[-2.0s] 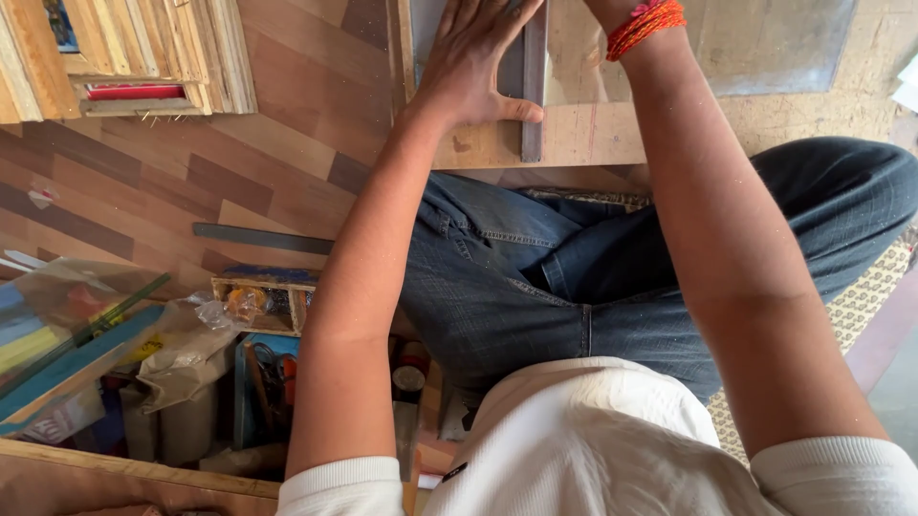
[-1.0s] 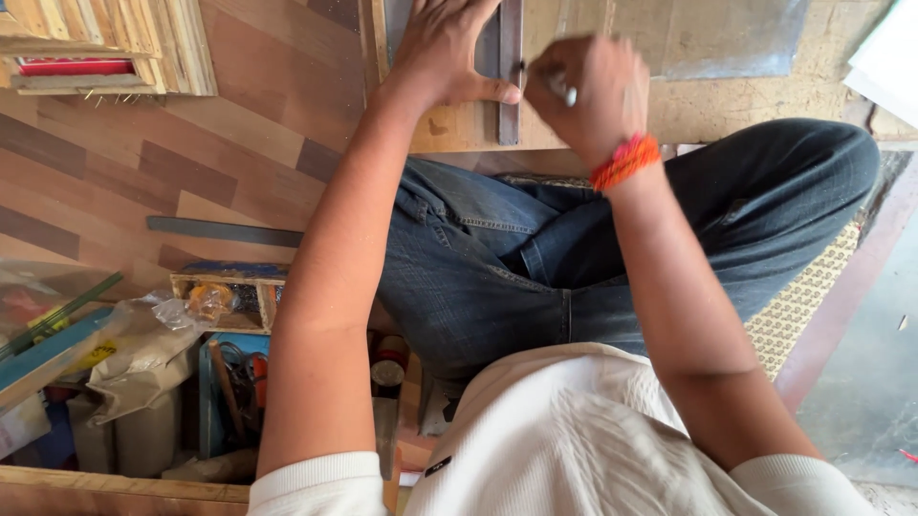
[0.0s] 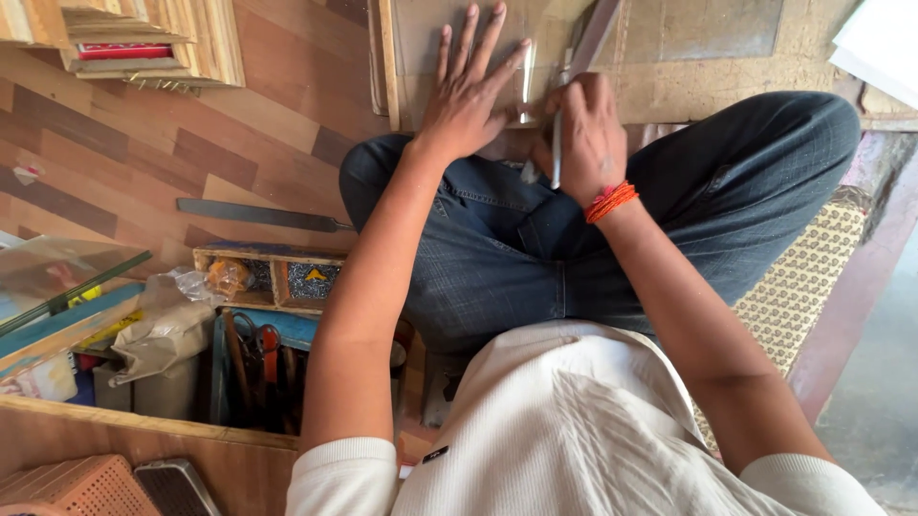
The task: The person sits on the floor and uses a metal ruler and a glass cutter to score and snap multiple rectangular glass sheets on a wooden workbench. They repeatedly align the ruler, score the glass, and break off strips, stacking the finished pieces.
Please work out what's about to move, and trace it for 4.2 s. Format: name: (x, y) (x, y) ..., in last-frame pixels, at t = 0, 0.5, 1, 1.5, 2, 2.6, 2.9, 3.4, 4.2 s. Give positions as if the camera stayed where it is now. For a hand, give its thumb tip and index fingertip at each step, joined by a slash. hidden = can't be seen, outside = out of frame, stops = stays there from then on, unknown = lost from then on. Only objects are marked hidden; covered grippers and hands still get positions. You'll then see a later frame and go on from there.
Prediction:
dark metal ruler: (594, 36) (620, 143) (722, 195) stops
pen-shaped glass cutter: (558, 129) (547, 235) (577, 232) (558, 164) (559, 162) (563, 159) (566, 88) hidden hidden
large clear glass sheet: (524, 64) (530, 81) (540, 88) (534, 86) (539, 84) (536, 68) (502, 27) outside (534, 2)
small clear glass pane: hidden hidden hidden hidden hidden hidden (604, 55) (902, 2) hidden
left hand: (524, 114)/(532, 37) (516, 149)/(541, 74) (517, 142)/(537, 71) (519, 125)/(526, 59) (523, 128)/(530, 63) (523, 120)/(513, 52) (517, 110)/(506, 61) (606, 154)/(630, 95) (486, 81)/(470, 29)
right hand: (550, 133)/(566, 101) (540, 198)/(509, 202) (563, 196)/(537, 194) (546, 124)/(541, 138) (547, 127)/(537, 138) (545, 124)/(532, 134) (527, 105)/(526, 86) outside unknown

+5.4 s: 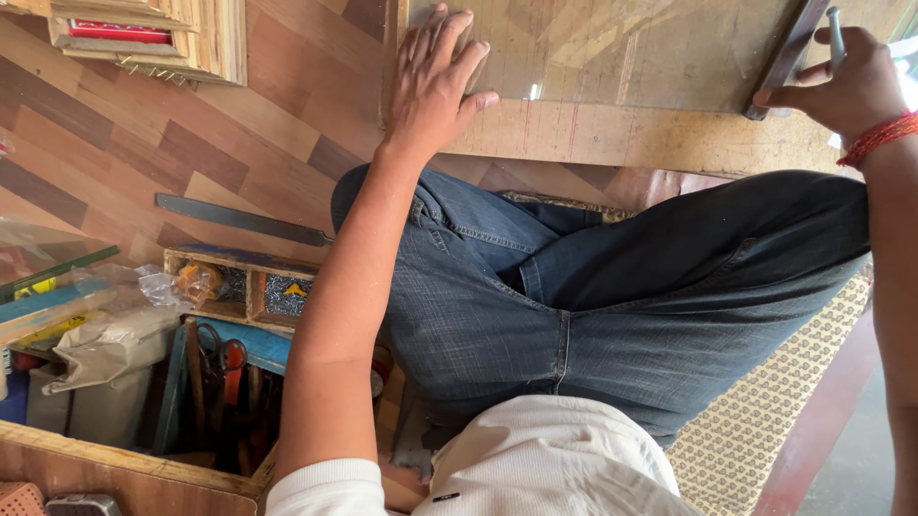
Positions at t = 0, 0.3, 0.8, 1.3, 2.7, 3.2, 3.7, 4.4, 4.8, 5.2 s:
dark metal ruler: (787, 54) (785, 57) (716, 41) (511, 72) (520, 41) (522, 42) (522, 49) (541, 46) (619, 45) (648, 46)
pen-shaped glass cutter: (836, 40) (809, 49) (779, 26) (557, 109) hidden hidden outside (553, 140) (650, 116) (601, 159)
large clear glass sheet: (545, 50) (551, 51) (549, 54) (550, 46) (550, 46) (550, 46) (550, 46) (534, 45) (540, 84) (533, 80)
left hand: (497, 99)/(483, 48) (512, 69)/(494, 31) (526, 26)/outside (522, 77)/outside (517, 123)/outside (513, 118)/outside (517, 115)/outside (520, 122)/(523, 10) (506, 166)/(548, 99) (528, 158)/(553, 97)
right hand: (749, 100)/(822, 29) (747, 99)/(829, 35) (727, 58)/(732, 23) (529, 124)/(532, 100) unknown

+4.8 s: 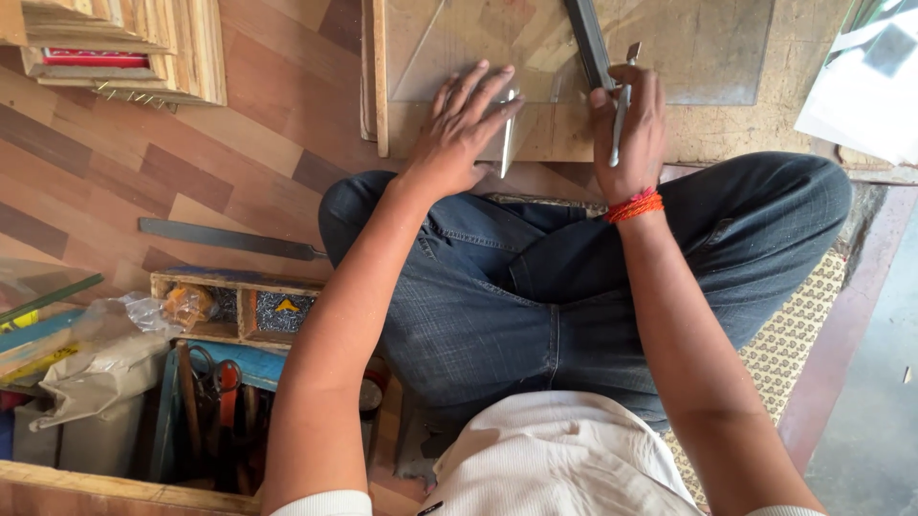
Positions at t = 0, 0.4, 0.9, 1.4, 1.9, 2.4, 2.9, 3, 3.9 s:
dark metal ruler: (588, 43) (615, 43) (615, 43) (615, 43) (615, 43) (615, 43) (615, 43) (615, 43) (558, 29)
pen-shaped glass cutter: (622, 109) (579, 153) (567, 164) outside (669, 58) hidden hidden hidden (587, 82)
large clear glass sheet: (516, 86) (508, 83) (474, 69) (484, 37) (489, 26) (502, 42) (513, 35) (518, 31) (512, 37)
small clear glass pane: hidden hidden (552, 78) (675, 12) (589, 35) hidden hidden hidden hidden
left hand: (489, 167)/(525, 99) (509, 157)/(529, 96) (501, 139)/(523, 97) (505, 139)/(519, 93) (530, 143)/(510, 57) (480, 101)/(472, 50) (493, 92)/(471, 48) (494, 82)/(475, 39) (502, 39)/outside
right hand: (603, 95)/(615, 82) (539, 145)/(567, 138) (520, 159)/(556, 152) outside (637, 33)/(657, 25) unknown

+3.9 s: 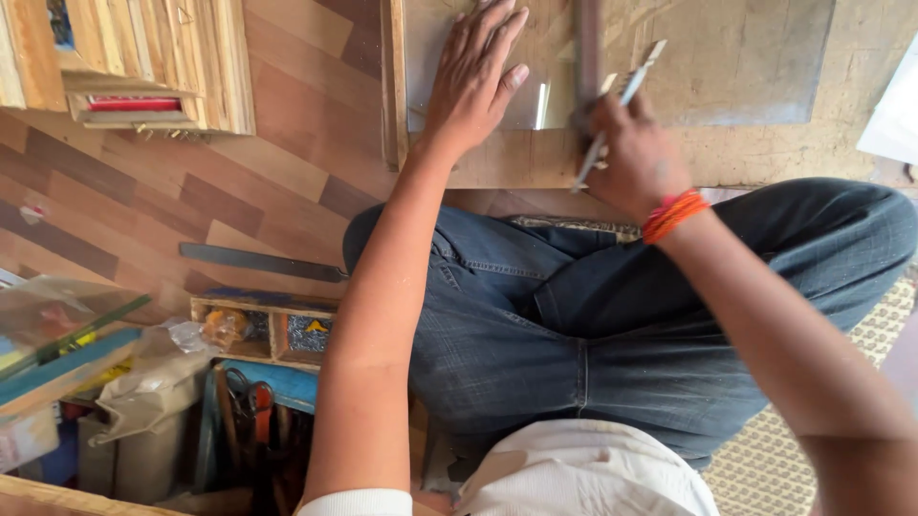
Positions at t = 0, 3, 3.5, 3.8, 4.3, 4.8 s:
dark metal ruler: (588, 60) (522, 77) (528, 77) (564, 86) (664, 114) (664, 114)
pen-shaped glass cutter: (620, 112) (575, 36) (571, 157) (592, 165) (649, 267) (574, 242)
large clear glass sheet: (538, 64) (554, 64) (554, 64) (541, 89) (550, 148) (551, 152)
left hand: (527, 67)/(522, 7) (526, 147)/(529, 14) (536, 137)/(522, 14) (542, 128)/(528, 48) (516, 205)/(526, 117) (511, 199)/(525, 119)
right hand: (583, 166)/(597, 119) (537, 32)/(548, 28) (537, 141)/(556, 133) (580, 161)/(599, 126) (638, 225)/(586, 241) (565, 196)/(558, 214)

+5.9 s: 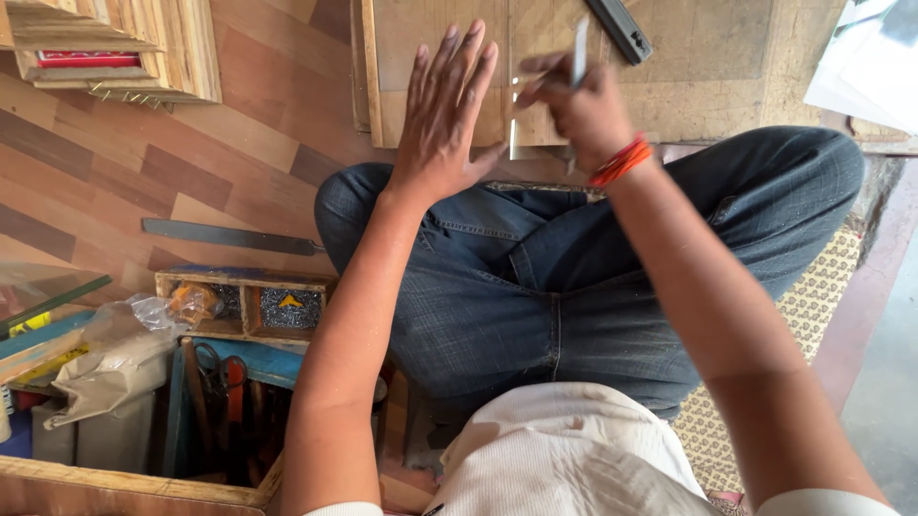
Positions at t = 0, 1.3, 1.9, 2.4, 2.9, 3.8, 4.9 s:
dark metal ruler: (617, 26) (617, 26) outside (468, 14) (487, 43) (487, 55) (491, 46)
pen-shaped glass cutter: (578, 79) hidden (647, 70) (639, 71) (639, 76) (632, 56) hidden
large clear glass sheet: (459, 79) (498, 30) (513, 32) (512, 36) (521, 43) stops
left hand: (504, 134)/(486, 53) (472, 101)/(461, 44) (483, 4)/outside (495, 62)/outside (490, 99)/(498, 1) (494, 116)/outside (501, 121)/outside

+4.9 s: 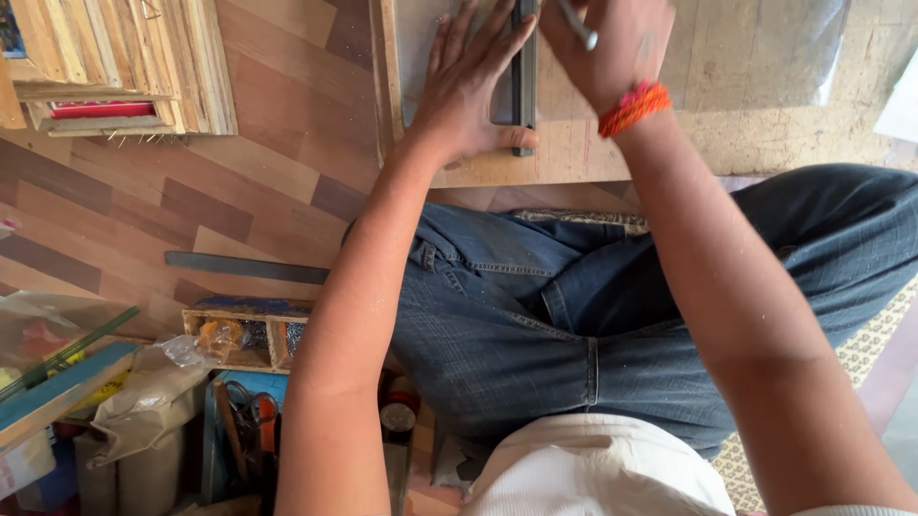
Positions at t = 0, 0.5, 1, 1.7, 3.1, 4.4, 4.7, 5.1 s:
dark metal ruler: (525, 75) (528, 72) (531, 69) (596, 62) (596, 62) (513, 5) outside outside
pen-shaped glass cutter: hidden hidden (586, 22) (639, 146) (590, 227) outside outside outside
large clear glass sheet: (552, 60) (552, 60) (552, 60) (543, 50) (495, 102) (466, 36) (467, 19) (456, 8)
small clear glass pane: hidden hidden hidden hidden (617, 128) outside stops
left hand: (538, 161)/(529, 21) (534, 156)/(531, 17) (537, 155)/(535, 15) (564, 114)/(557, 22) (541, 194)/(553, 124) (545, 159)/(546, 85) (506, 133)/(503, 58) (477, 122)/(471, 55)

